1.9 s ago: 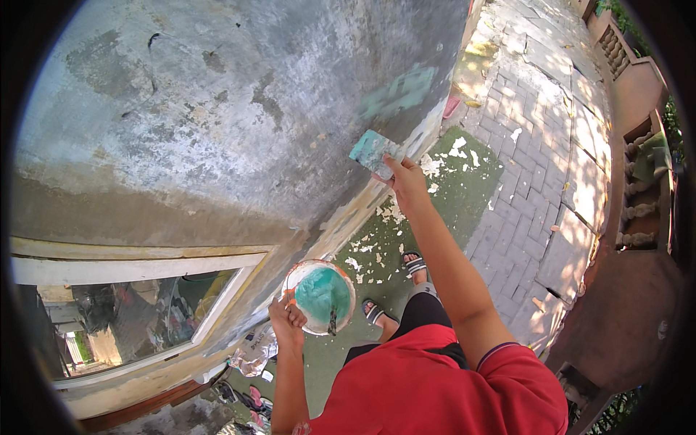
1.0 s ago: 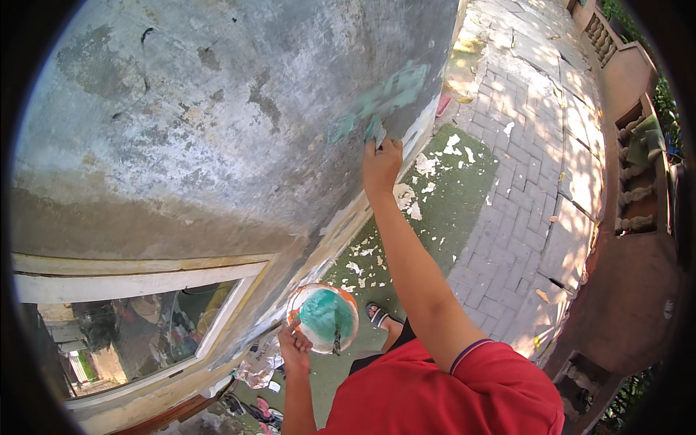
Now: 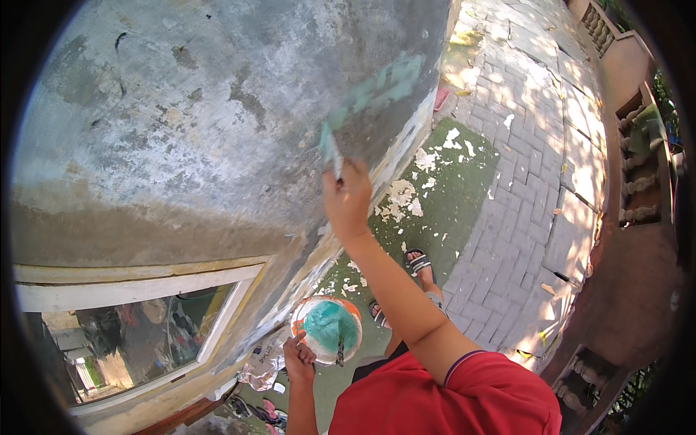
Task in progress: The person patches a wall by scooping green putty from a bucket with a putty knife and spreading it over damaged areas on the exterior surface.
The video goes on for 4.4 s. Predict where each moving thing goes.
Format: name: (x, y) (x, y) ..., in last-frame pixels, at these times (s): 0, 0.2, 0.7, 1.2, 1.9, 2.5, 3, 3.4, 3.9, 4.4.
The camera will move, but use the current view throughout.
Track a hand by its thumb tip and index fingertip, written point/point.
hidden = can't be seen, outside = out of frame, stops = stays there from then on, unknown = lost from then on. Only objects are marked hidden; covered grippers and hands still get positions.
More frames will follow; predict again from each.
white bucket of green putty: (327, 330) (328, 330) (325, 340) (323, 342) (326, 344) (326, 342) (327, 340) (329, 336) (335, 327) (343, 319)
flat rectangular putty knife: (331, 149) (366, 126) (287, 180) (263, 199) (280, 193) (309, 151) (382, 133) (321, 182) (364, 145) (366, 142)
left hand: (286, 339)/(305, 336) (288, 340)/(306, 336) (290, 346)/(304, 344) (290, 349)/(303, 347) (292, 354)/(306, 350) (296, 351)/(308, 349) (297, 349)/(309, 347) (299, 344)/(311, 343) (306, 341)/(317, 339) (316, 333)/(325, 331)
right hand: (332, 167)/(335, 163) (358, 138)/(362, 136) (286, 195)/(292, 177) (261, 207)/(269, 183) (283, 200)/(287, 181) (307, 161)/(313, 147) (375, 140)/(379, 146) (323, 197)/(328, 192) (356, 159)/(360, 162) (359, 156)/(363, 154)

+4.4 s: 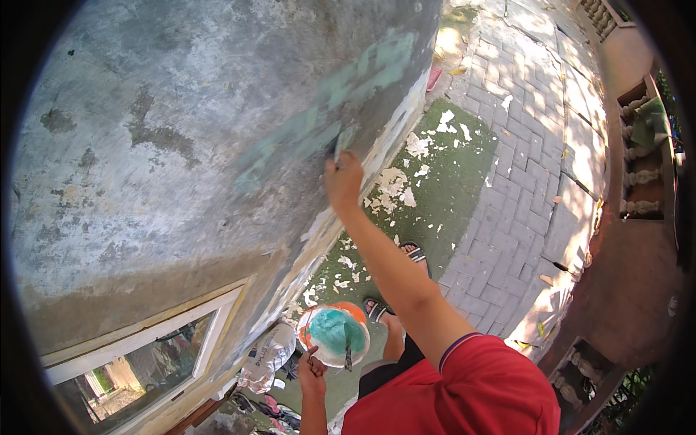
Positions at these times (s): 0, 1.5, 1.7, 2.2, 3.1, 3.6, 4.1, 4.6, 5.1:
white bucket of green putty: (333, 335) (337, 330) (342, 327) (355, 328) (434, 355) (490, 319) (544, 274) (595, 265) (604, 244)
flat rectangular putty knife: (343, 142) (360, 157) (316, 190) (460, 200) (512, 257) (533, 241) (573, 229) (556, 219) (539, 209)
left hand: (306, 352)/(316, 348) (311, 348)/(321, 343) (315, 346)/(325, 341) (328, 343)/(336, 339) (403, 361)/(409, 351) (458, 325)/(463, 317) (521, 276)/(519, 255) (608, 230)/(579, 212) (621, 202)/(583, 191)
right hand: (335, 159)/(340, 156) (350, 166)/(355, 172) (314, 199)/(317, 198) (470, 203)/(470, 205) (522, 257)/(517, 251) (543, 240)/(537, 231) (580, 230)/(580, 217) (541, 223)/(536, 214) (527, 217)/(518, 211)

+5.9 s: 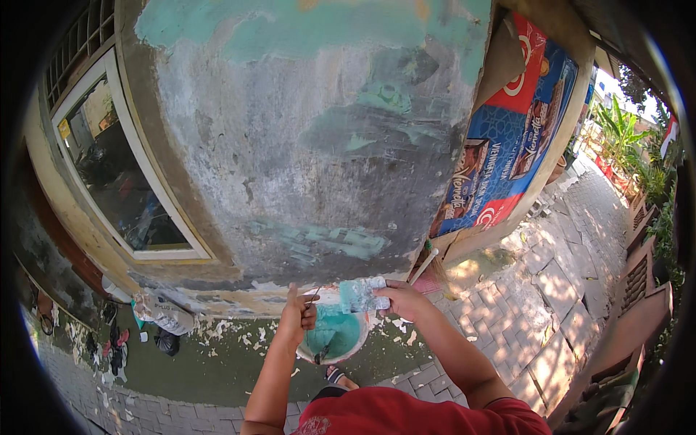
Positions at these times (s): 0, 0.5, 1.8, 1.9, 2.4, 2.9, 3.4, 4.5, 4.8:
white bucket of green putty: (331, 328) (281, 321) (292, 325) (291, 327) (292, 333) (298, 331) (295, 331) (302, 329) (304, 331)
flat rectangular putty knife: (362, 295) (408, 115) (391, 79) (370, 78) (389, 78) (415, 78) (388, 84) (378, 78) (401, 85)
left hand: (292, 283)/(319, 299) (257, 294)/(272, 305) (262, 308)/(274, 314) (262, 307)/(273, 315) (262, 314)/(273, 322) (266, 314)/(277, 321) (267, 314)/(278, 322) (276, 311)/(285, 319) (279, 311)/(288, 318)
right hand: (377, 289)/(372, 287) (406, 123)/(402, 109) (414, 93)/(400, 86) (396, 90)/(382, 84) (413, 92)/(399, 85) (433, 93)/(420, 85) (407, 97)/(395, 90) (392, 93)/(379, 85) (422, 101)/(410, 93)

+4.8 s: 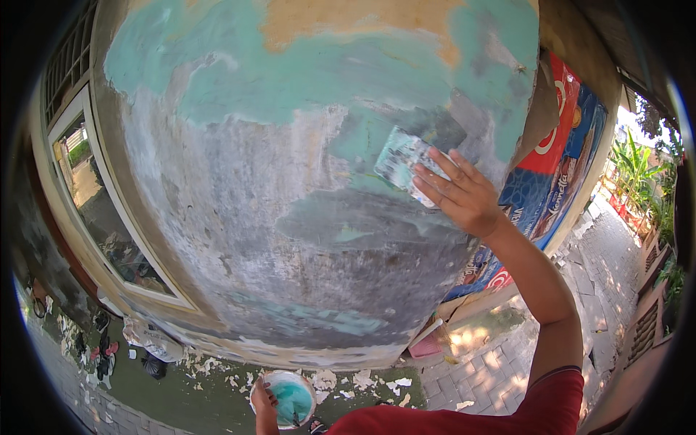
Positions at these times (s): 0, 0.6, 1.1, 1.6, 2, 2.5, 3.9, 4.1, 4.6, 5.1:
white bucket of green putty: (285, 400) (284, 399) (286, 394) (289, 394) (288, 394) (290, 395) (287, 397) (291, 394) (293, 391) (295, 390)
flat rectangular putty knife: (411, 164) (469, 171) (456, 170) (448, 173) (428, 147) (446, 166) (436, 193) (483, 197) (491, 181) (500, 181)
right hand: (439, 190)/(422, 177) (486, 195)/(475, 181) (475, 197)/(463, 182) (467, 198)/(456, 185) (449, 180)/(436, 165) (467, 197)/(455, 181) (456, 199)/(462, 203) (491, 198)/(493, 201) (501, 184)/(502, 187) (506, 183)/(506, 184)

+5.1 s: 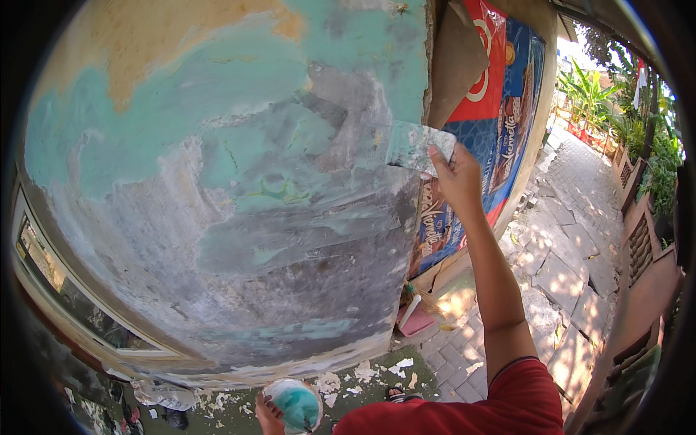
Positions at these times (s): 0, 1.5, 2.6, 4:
flat rectangular putty knife: (421, 148) (371, 156) (380, 168) (381, 337)
left hand: (265, 399)/(265, 398) (267, 396)/(272, 399) (264, 393)/(274, 399) (268, 384)/(276, 392)
right hand: (428, 148)/(431, 149) (399, 188)/(382, 171) (403, 199)/(386, 183) (387, 337)/(391, 337)

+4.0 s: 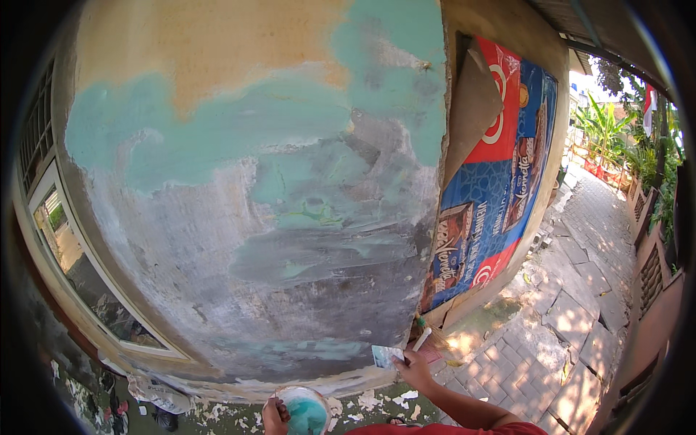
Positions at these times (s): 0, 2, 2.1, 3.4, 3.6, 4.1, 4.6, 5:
white bucket of green putty: (299, 412) (279, 432) (279, 434) (305, 426) (303, 424) (286, 422) (283, 428) (275, 427)
flat rectangular putty knife: (388, 358) (341, 392) (339, 397) hidden hidden hidden hidden hidden
left hand: (272, 395)/(279, 404) (253, 411)/(261, 412) (255, 412)/(262, 413) (286, 391)/(303, 398) (286, 390)/(303, 397) (282, 389)/(296, 397) (278, 395)/(292, 400) (262, 392)/(281, 400)
right hand: (394, 359)/(398, 359) (346, 393)/(356, 388) (346, 397)/(356, 393) (315, 411)/(315, 408) (306, 413)/(305, 410) (301, 405)/(298, 399) (294, 413)/(293, 407) (283, 411)/(284, 408)

